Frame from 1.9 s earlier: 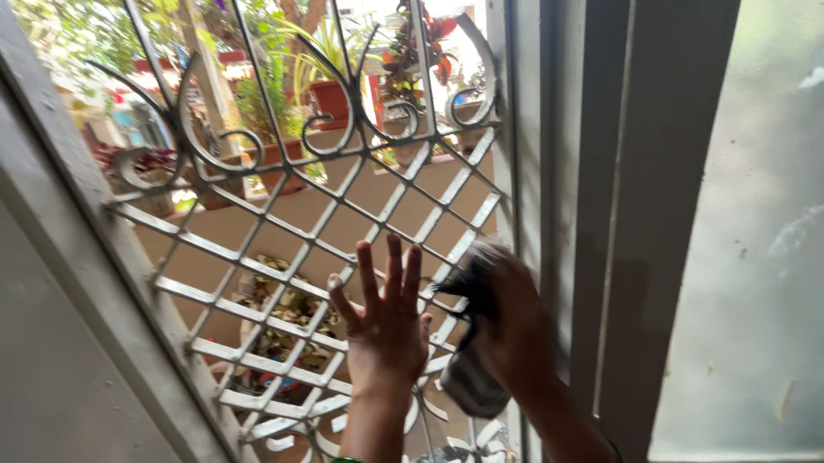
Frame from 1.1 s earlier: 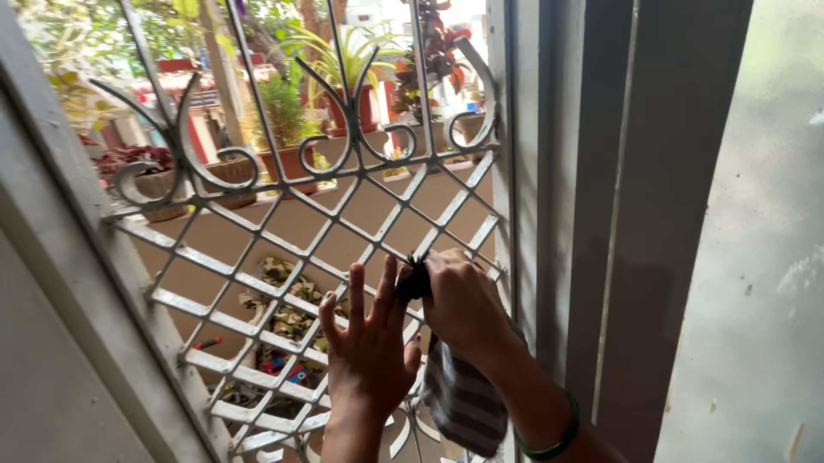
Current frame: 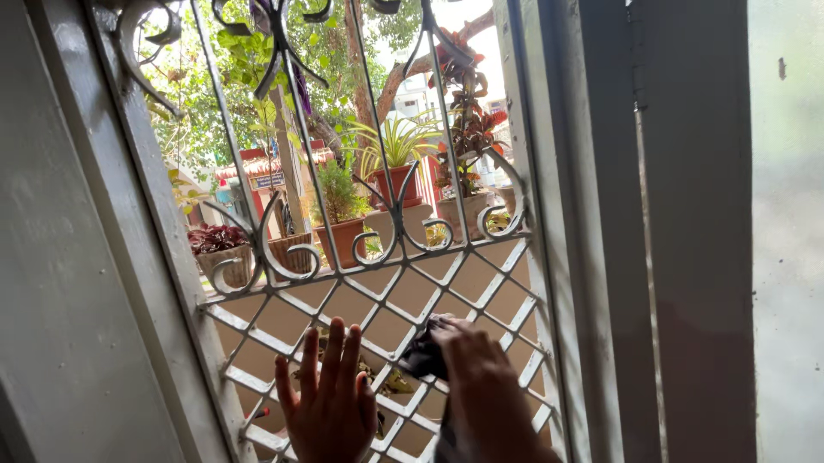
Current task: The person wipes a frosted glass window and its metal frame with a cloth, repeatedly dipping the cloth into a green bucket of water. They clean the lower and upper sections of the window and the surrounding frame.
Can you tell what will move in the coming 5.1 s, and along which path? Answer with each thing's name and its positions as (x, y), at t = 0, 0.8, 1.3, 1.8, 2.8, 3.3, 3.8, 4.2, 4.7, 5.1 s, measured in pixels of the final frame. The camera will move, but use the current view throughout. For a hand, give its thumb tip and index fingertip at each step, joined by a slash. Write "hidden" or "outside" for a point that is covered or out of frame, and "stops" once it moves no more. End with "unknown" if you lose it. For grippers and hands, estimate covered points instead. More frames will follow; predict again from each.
dark striped cloth: (431, 360) (409, 352) (404, 339) outside outside outside outside outside outside outside
left hand: (356, 373)/(351, 327) (352, 378)/(351, 333) (346, 376)/(346, 329) outside/(376, 457) outside outside outside outside outside outside
right hand: (453, 364)/(440, 335) (405, 360)/(397, 313) (403, 321)/(399, 277) (447, 454)/(430, 423) outside/(379, 449) outside/(351, 443) outside outside outside outside

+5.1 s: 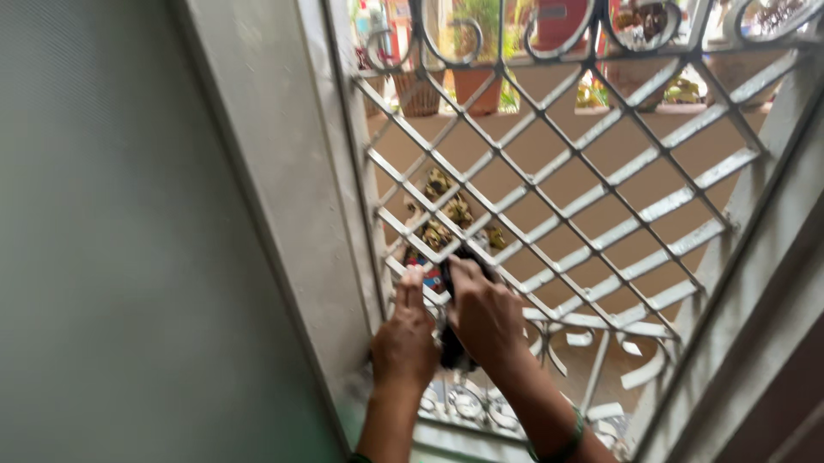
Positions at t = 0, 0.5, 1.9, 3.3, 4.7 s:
dark striped cloth: (461, 289) (446, 293) (376, 275) (379, 329) (316, 96)
left hand: (421, 327)/(412, 270) (435, 321)/(421, 270) (343, 350)/(330, 297) (357, 385)/(351, 339) (267, 93)/(251, 8)
right hand: (447, 288)/(453, 264) (440, 289)/(436, 250) (387, 296)/(358, 290) (372, 358)/(355, 328) (271, 96)/(246, 41)

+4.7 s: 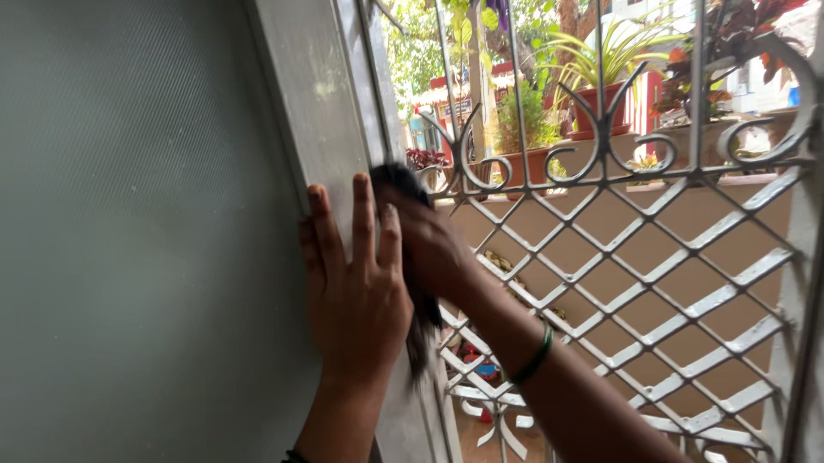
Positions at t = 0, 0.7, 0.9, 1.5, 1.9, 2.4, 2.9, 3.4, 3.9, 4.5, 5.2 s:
dark striped cloth: (409, 238) (439, 324) (444, 346) (475, 411) (476, 420) (485, 416) (487, 403) (482, 396) (520, 437) outside (552, 453)
left hand: (387, 249)/(381, 202) (385, 238)/(376, 224) (385, 247)/(381, 223) (387, 245)/(378, 234) (398, 276)/(388, 256) (403, 276)/(394, 264) (450, 388)/(436, 370) (456, 410)/(448, 362) (461, 411)/(445, 361) (455, 403)/(443, 358) (459, 401)/(449, 363)
right hand: (380, 240)/(368, 209) (430, 358)/(427, 324) (439, 399)/(438, 355) (469, 440)/(461, 399) (464, 417)/(462, 413) (489, 437)/(482, 417) (454, 422)/(458, 396) (458, 409)/(459, 385) (514, 403)/(523, 374) (531, 404)/(535, 393) (543, 434)/(534, 406)

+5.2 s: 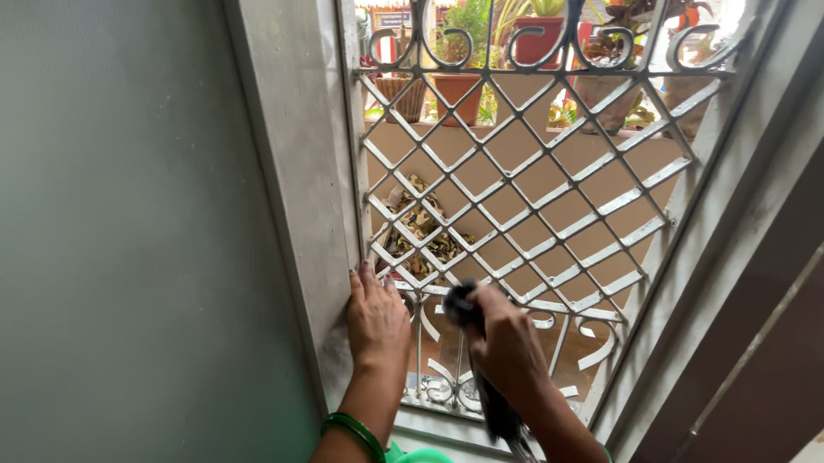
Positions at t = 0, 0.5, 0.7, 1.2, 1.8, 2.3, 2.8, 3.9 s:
dark striped cloth: (479, 341) (421, 316) (429, 292) (412, 305) (427, 297) (422, 335) (379, 273) (380, 270)
left hand: (397, 303)/(387, 269) (384, 323)/(376, 287) (383, 324)/(370, 288) (384, 314)/(363, 298) (371, 298)/(352, 281) (365, 305)/(348, 291) (375, 317)/(360, 310) (381, 307)/(369, 318)
right hand: (473, 326)/(468, 303) (426, 295)/(431, 265) (431, 287)/(433, 262) (420, 263)/(421, 244) (432, 263)/(422, 239) (420, 289)/(409, 264) (374, 232)/(382, 219) (379, 323)/(372, 294)

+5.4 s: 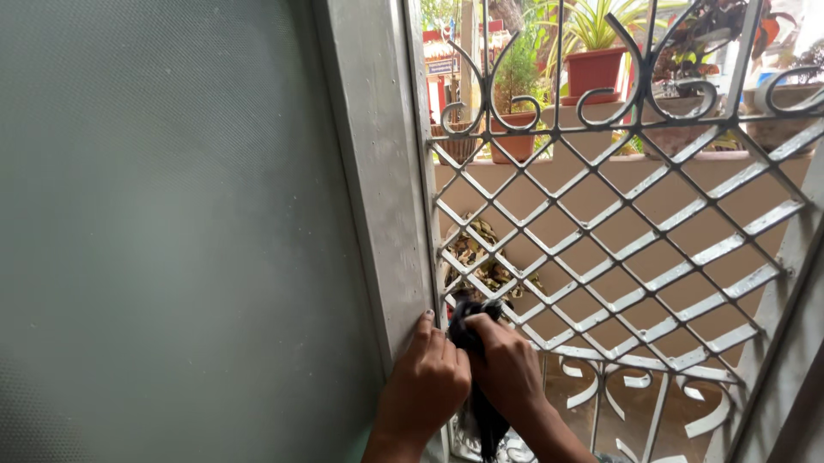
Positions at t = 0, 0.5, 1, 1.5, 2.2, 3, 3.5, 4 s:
dark striped cloth: (479, 354) (442, 293) (440, 143) (460, 218) (483, 59) (557, 92) (716, 100) outside
left hand: (453, 354)/(441, 361) (450, 356)/(436, 353) (412, 215)/(403, 143) (411, 225)/(397, 158) (408, 230)/(392, 181) (414, 227)/(405, 186) (430, 224)/(425, 189) (592, 188)/(569, 120)
right hand: (468, 341)/(468, 318) (445, 329)/(437, 289) (394, 169)/(404, 107) (456, 203)/(445, 163) (452, 107)/(449, 93) (553, 80)/outside (695, 119)/(701, 39) (790, 83)/outside

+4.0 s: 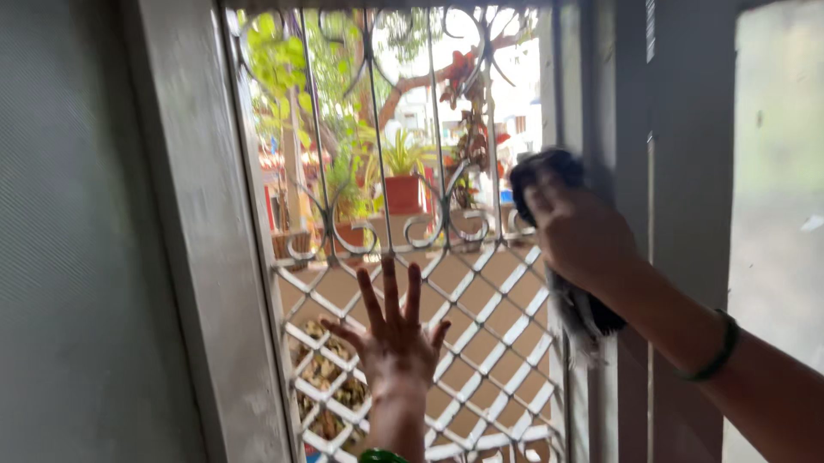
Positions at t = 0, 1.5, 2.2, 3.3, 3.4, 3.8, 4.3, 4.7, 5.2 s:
dark striped cloth: (560, 225) (623, 129) (615, 53) (536, 115) (526, 134) (519, 10) (483, 136) (458, 233) outside
left hand: (448, 322)/(415, 269) (527, 270)/(496, 205) (569, 195)/(556, 140) (500, 199)/(485, 135) (499, 196)/(484, 135) (473, 221)/(463, 164) (429, 235)/(404, 189) (407, 233)/(378, 194) (380, 239)/(364, 199)
right hand: (537, 238)/(534, 191) (623, 130)/(609, 97) (607, 35)/outside (524, 160)/(530, 116) (523, 176)/(522, 138) (512, 69)/(527, 1) (475, 178)/(476, 140) (448, 258)/(432, 244) (397, 45)/outside

